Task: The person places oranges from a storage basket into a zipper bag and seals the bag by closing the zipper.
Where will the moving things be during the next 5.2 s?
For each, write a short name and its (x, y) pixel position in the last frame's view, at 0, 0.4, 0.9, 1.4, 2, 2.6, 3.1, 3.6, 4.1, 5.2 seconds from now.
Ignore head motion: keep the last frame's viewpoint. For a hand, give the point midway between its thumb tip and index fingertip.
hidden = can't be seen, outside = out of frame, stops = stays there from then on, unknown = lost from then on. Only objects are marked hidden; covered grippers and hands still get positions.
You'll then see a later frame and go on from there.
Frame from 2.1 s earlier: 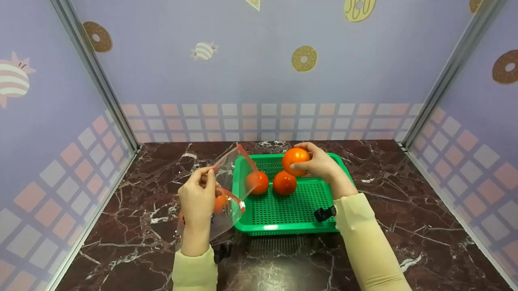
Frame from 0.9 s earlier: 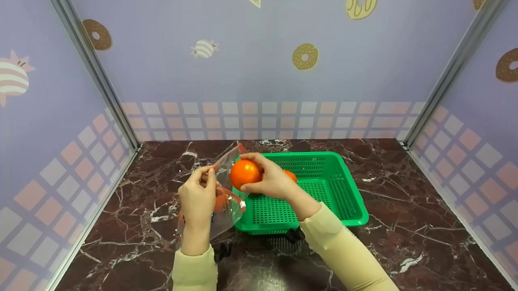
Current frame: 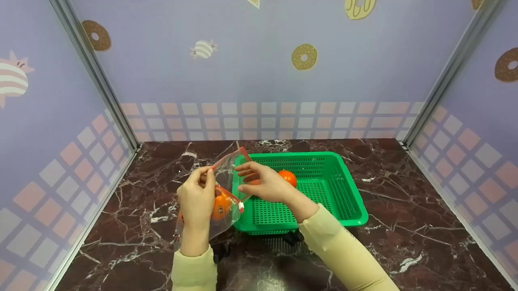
orange: (220, 207) (211, 228) stops
orange: (287, 179) (287, 179) (287, 179) (287, 179) (287, 179) (284, 182) (284, 183) (284, 178) (284, 168) (258, 170)
right hand: (234, 174) (243, 166) (256, 157) (269, 156) (275, 166) (276, 174) (277, 177) (278, 172) (279, 161) (253, 164)

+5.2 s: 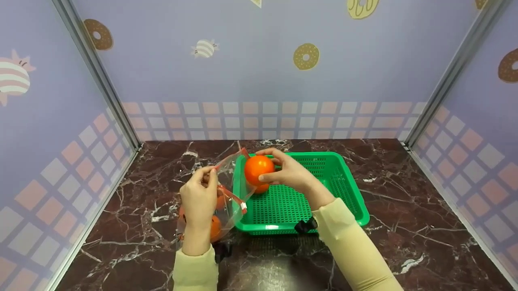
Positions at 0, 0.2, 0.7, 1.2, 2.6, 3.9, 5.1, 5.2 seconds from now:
orange: (259, 171) (251, 175) (243, 185) (220, 208) stops
orange: (260, 187) (260, 187) (260, 187) (260, 187) (260, 187) (257, 181) (262, 176) (263, 174)
right hand: (254, 163) (246, 168) (237, 179) (237, 178) (257, 161) (252, 174) (256, 170) (256, 168)

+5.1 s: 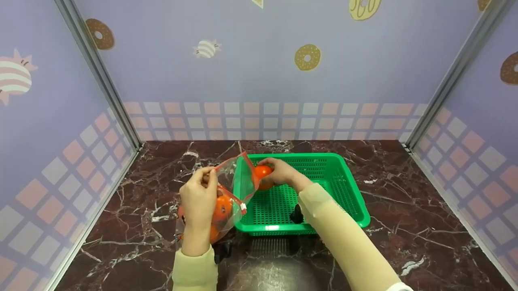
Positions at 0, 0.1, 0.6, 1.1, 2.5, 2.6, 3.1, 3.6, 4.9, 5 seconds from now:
orange: (262, 177) (263, 175) (268, 164) (266, 160) (239, 181) (241, 181) (237, 181) (223, 180) (216, 173) (217, 172)
left hand: (213, 166) (213, 166) (213, 166) (212, 166) (211, 165) (211, 166) (210, 166) (195, 165) (212, 200) (209, 198)
right hand: (256, 171) (256, 169) (263, 156) (262, 152) (250, 168) (252, 170) (251, 178) (240, 170) (226, 155) (227, 153)

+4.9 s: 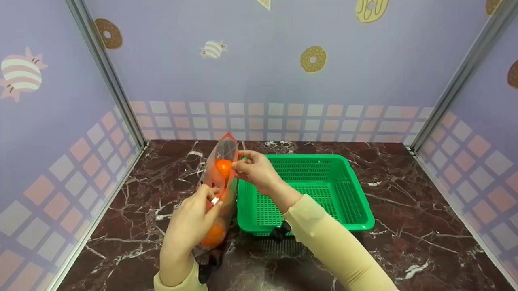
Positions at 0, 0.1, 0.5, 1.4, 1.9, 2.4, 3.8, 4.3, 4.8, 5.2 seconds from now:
right hand: (232, 155) (232, 153) (211, 183) (214, 185) (221, 172) (226, 163) (233, 142) (238, 137) (242, 136) (233, 176)

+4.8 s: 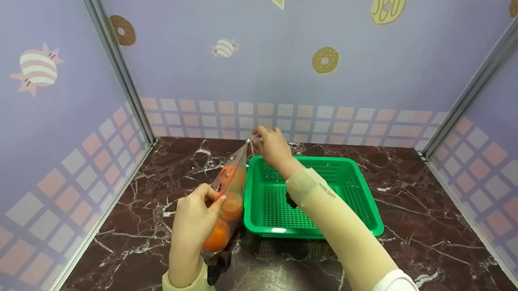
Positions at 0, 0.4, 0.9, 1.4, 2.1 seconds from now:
clear zipper bag with red seal: (227, 197) (228, 197) (227, 191) (200, 196) hidden
orange: (231, 178) (231, 178) (225, 177) (189, 182) hidden
left hand: (220, 196) (222, 196) (233, 194) (230, 180) unknown
right hand: (251, 136) (241, 175) (222, 207) (215, 192) unknown

